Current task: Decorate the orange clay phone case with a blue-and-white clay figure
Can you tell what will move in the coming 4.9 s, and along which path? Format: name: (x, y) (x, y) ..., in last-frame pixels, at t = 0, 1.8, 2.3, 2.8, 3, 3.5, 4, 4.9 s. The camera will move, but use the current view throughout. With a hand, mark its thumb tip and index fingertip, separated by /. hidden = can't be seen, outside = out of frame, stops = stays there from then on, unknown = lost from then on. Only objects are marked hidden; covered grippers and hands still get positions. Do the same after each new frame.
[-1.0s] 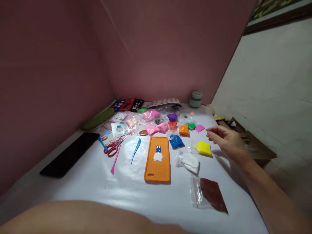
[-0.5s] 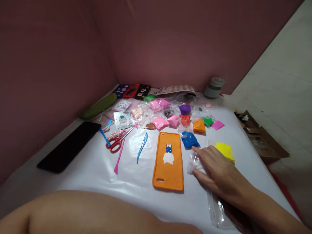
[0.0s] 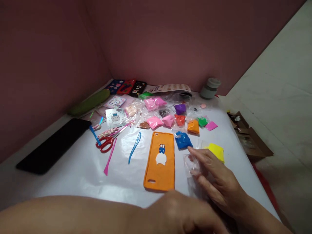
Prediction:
white clay in clear plastic bag: (195, 166) (196, 175) (197, 178) (199, 180) (200, 181) (202, 183) (205, 167) (203, 188)
left hand: (216, 227)/outside (182, 174)/(183, 177) (185, 178)/(186, 175) (186, 175)/(190, 173) (184, 173)/(190, 176) (184, 176)/(187, 182) (182, 148)/(180, 158) (194, 173)/(191, 182)
right hand: (197, 170)/(188, 149) (192, 178)/(189, 154) unknown

